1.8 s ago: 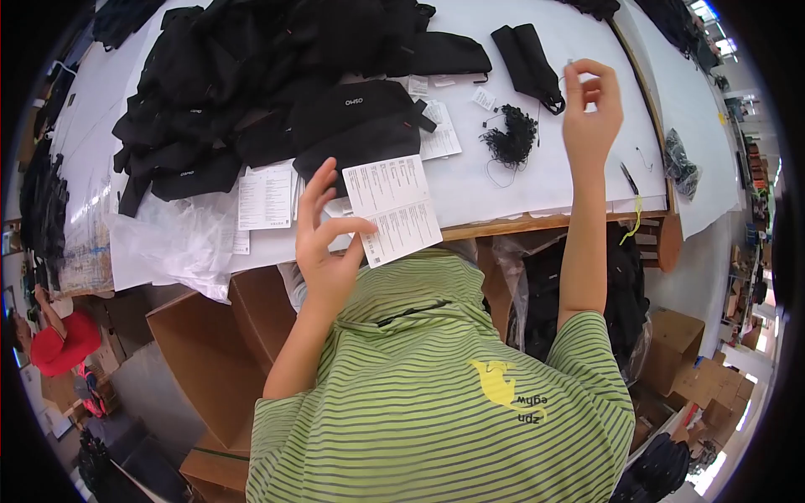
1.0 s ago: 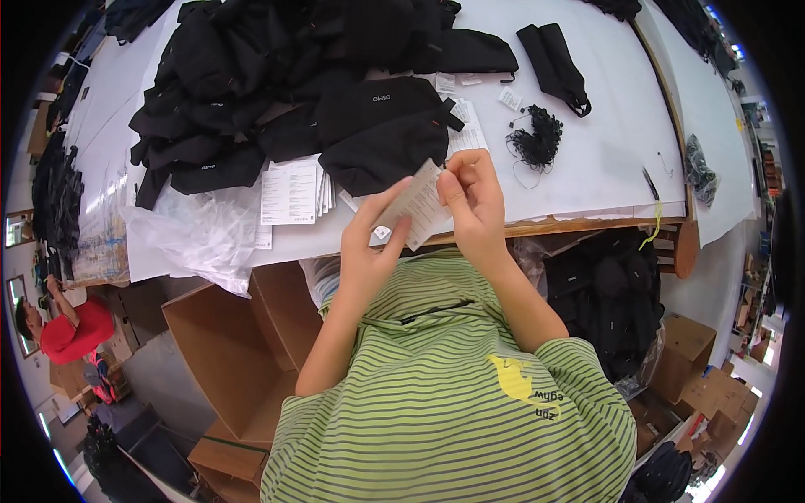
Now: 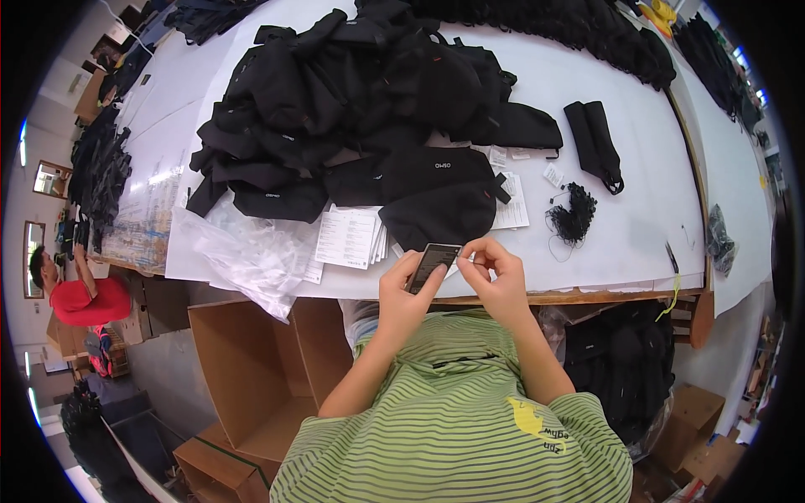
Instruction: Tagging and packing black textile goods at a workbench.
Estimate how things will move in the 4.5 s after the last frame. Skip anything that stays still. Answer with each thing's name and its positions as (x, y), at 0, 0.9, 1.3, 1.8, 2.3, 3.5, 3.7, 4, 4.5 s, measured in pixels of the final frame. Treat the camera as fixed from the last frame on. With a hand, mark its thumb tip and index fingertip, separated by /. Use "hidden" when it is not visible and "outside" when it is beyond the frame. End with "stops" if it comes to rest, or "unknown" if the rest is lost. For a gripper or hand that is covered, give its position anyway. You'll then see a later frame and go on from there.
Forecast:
folding black and white hang tag: (433, 267) (436, 268) (435, 268) (430, 291) (456, 268) hidden hidden (451, 314) hidden
black zip pouch: (438, 216) (438, 216) (438, 216) (438, 216) (438, 216) (423, 271) (419, 265) (416, 275) (418, 268)
black tag string: (468, 260) (471, 262) (466, 259) (450, 273) (463, 259) hidden hidden hidden (458, 290)
left hand: (442, 269)/(438, 263) (449, 273)/(445, 265) (448, 272)/(444, 256) (413, 256)/(433, 269) (455, 254)/(455, 256) (424, 311)/(421, 298) (421, 310)/(421, 295) (414, 295)/(410, 287) (446, 304)/(449, 302)
right hand: (463, 261)/(467, 259) (462, 259)/(468, 257) (460, 261)/(466, 256) (456, 276)/(460, 271) (467, 276)/(470, 278) (442, 311)/(443, 302) (441, 310)/(442, 302) (455, 296)/(460, 283) (478, 265)/(481, 265)

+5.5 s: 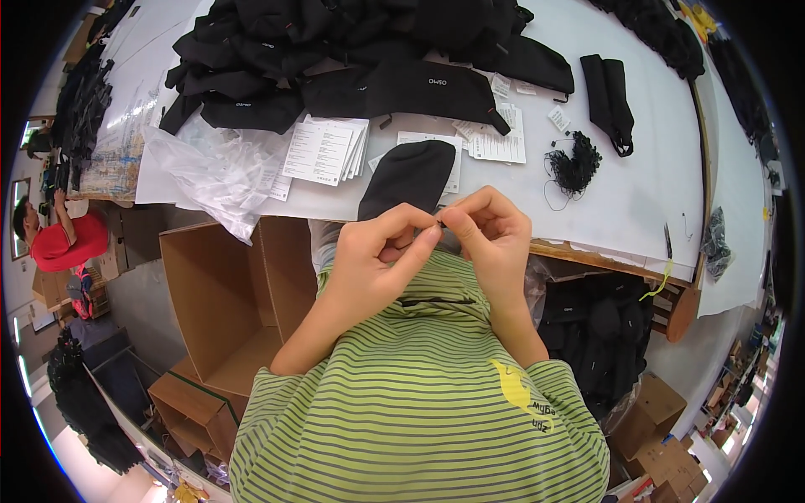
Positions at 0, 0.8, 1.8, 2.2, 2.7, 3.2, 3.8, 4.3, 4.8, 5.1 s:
folding black and white hang tag: hidden (459, 241) (560, 194) (553, 206) (559, 209) (571, 195) (524, 216) (490, 230) (481, 237) (482, 241)
black zip pouch: (406, 186) (436, 168) (495, 181) (464, 264) (464, 278) (467, 248) (452, 233) (428, 250) stops
black tag string: (439, 223) (478, 203) (601, 231) (594, 239) (595, 247) (587, 241) hidden hidden hidden hidden
left hand: (433, 233)/(431, 231) (420, 223)/(458, 211) (462, 163)/(465, 146) (417, 255)/(422, 234) (432, 257)/(430, 243) (419, 231)/(416, 219) (402, 252)/(423, 242) (384, 273)/(399, 259) (388, 279)/(394, 273) (391, 286)/(397, 279)
right hand: (444, 210)/(452, 216) (509, 179)/(497, 201) (644, 232)/(620, 241) (638, 220)/(614, 235) (639, 233)/(614, 242) (622, 237)/(602, 243) (454, 261)/(461, 251) (434, 273)/(442, 273) (429, 287)/(426, 273) (430, 299)/(435, 293)

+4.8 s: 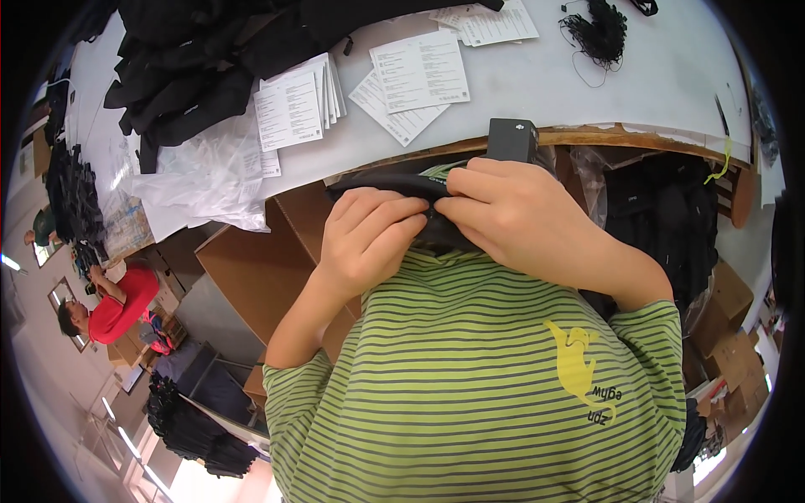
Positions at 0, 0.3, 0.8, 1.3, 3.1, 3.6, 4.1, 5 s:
folding black and white hang tag: (511, 141) (513, 146) (513, 164) (602, 164) hidden hidden hidden hidden
black zip pouch: (421, 201) (423, 200) (430, 189) (430, 198) (478, 155) (492, 133) (407, 75) (458, 104)
left hand: (412, 224)/(415, 218) (418, 232)/(420, 224) (387, 211)/(390, 191) (425, 224)/(428, 214) (452, 94)/(462, 81) (493, 56)/(490, 43) (406, 104)/(406, 72) (460, 116)/(451, 83)
right hand: (463, 222)/(453, 207) (467, 237)/(472, 228) (513, 199)/(489, 147) (596, 154)/(552, 113) (508, 191)/(526, 179) (533, 179)/(542, 162) (464, 146)/(477, 125) (504, 62)/outside

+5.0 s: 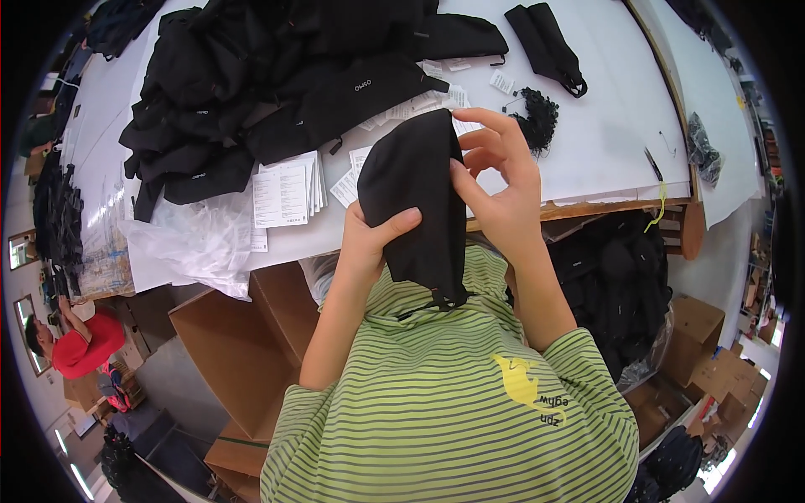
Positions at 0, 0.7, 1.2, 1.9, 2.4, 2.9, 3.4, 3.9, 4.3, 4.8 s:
black zip pouch: (415, 201) (417, 211) (368, 188) (365, 197) (377, 165) (402, 168) (414, 183) (570, 32) (579, 44) (578, 44)
left hand: (417, 210)/(411, 184) (412, 201)/(418, 182) (349, 159)/(376, 163) (347, 165)/(374, 168) (329, 165)/(346, 149) (349, 193)/(336, 170) (366, 207)/(347, 192) (367, 201)/(346, 174) (380, 199)/(355, 169) (370, 175)/(342, 163)
right hand: (447, 169)/(455, 118) (456, 168)/(463, 158) (419, 268)/(418, 258) (412, 265)/(410, 255) (447, 228)/(460, 188) (469, 185)/(468, 165) (473, 179)/(477, 165) (606, 67)/(602, 69) (598, 63)/(603, 70) (510, 136)/(513, 130)

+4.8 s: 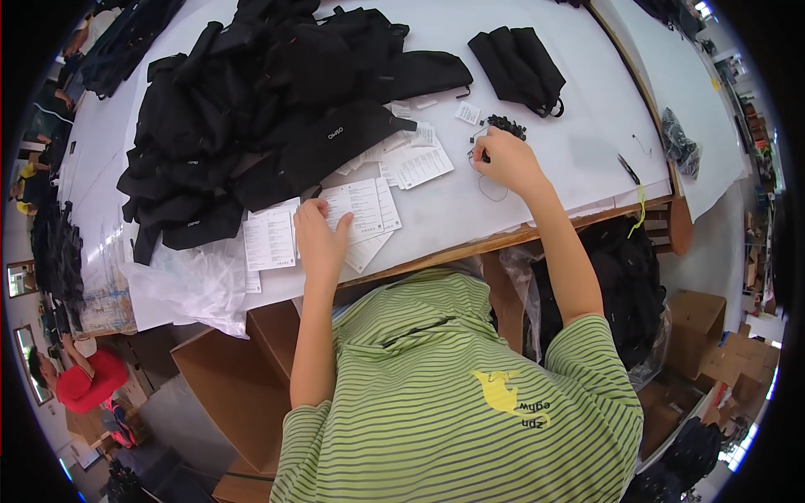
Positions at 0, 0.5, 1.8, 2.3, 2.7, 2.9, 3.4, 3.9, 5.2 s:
folding black and white hang tag: (352, 210) (348, 213) (351, 221) (342, 238) (340, 238) (344, 238) (356, 248) (377, 272) (383, 248)
black tag string: hidden (477, 145) (391, 201) (379, 230) (377, 229) (377, 227) (386, 224) (384, 237) hidden
black zip pouch with OSMO logo: (336, 138) (336, 138) (336, 138) (336, 138) (336, 138) (336, 138) (336, 138) (336, 138) (333, 179)
left hand: (351, 216)/(324, 206) (358, 216)/(323, 203) (367, 218)/(349, 208) (366, 227)/(354, 218) (368, 229)/(351, 218) (367, 228)/(356, 218) (370, 235)/(365, 221) (374, 240)/(375, 244) (370, 246)/(367, 232)
right hand: (480, 164)/(482, 158) (479, 148)/(485, 148) (393, 205)/(395, 205) (380, 235)/(383, 234) (378, 238)/(383, 232) (383, 234)/(387, 230) (380, 228)/(388, 221) (387, 244)/(393, 236) (385, 249)/(388, 242)

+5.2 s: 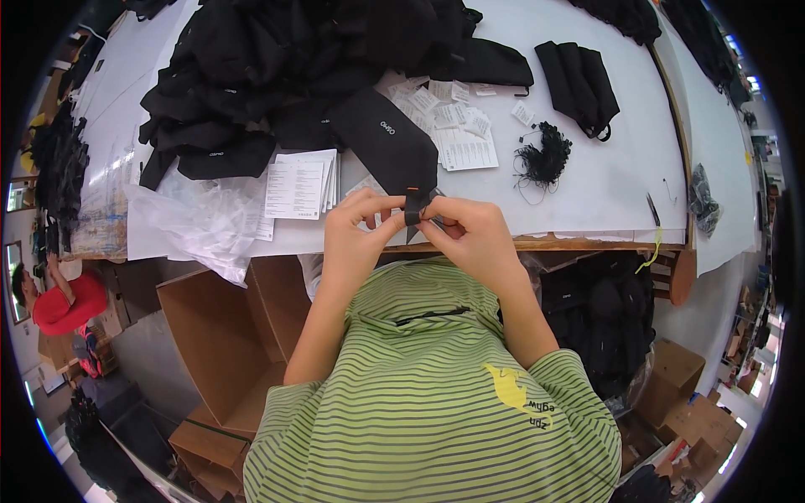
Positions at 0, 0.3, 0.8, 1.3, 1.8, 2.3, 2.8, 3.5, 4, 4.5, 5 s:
folding black and white hang tag: (424, 223) (439, 224) (441, 225) (452, 202) (443, 211) (448, 220) (445, 225) hidden hidden hidden hidden
black tag string: hidden hidden hidden (448, 204) (435, 240) (437, 254) (435, 256) hidden hidden hidden hidden
black zip pouch with OSMO logo: (386, 141) (397, 146) (398, 150) (396, 147) (398, 151) (403, 161) (406, 174) (408, 183) (425, 197) (415, 220) (408, 224)
left hand: (406, 219)/(406, 203) (415, 221)/(416, 207) (414, 226)/(412, 220) (393, 221)/(390, 217) (431, 241)/(430, 234) (438, 256)/(432, 252) (440, 259)/(431, 256) (459, 286)/(456, 279) (405, 216)/(419, 197) (401, 239)/(413, 224) (390, 246)/(406, 229)
right hand: (424, 225)/(428, 219) (426, 231)/(432, 220) (427, 235)/(443, 227) (478, 201)/(484, 194) (462, 221)/(461, 210) (470, 231)/(467, 220) (452, 239)/(452, 227) (420, 219)/(432, 185) (457, 210)/(458, 200) (447, 226)/(449, 217) (436, 227)/(441, 223)

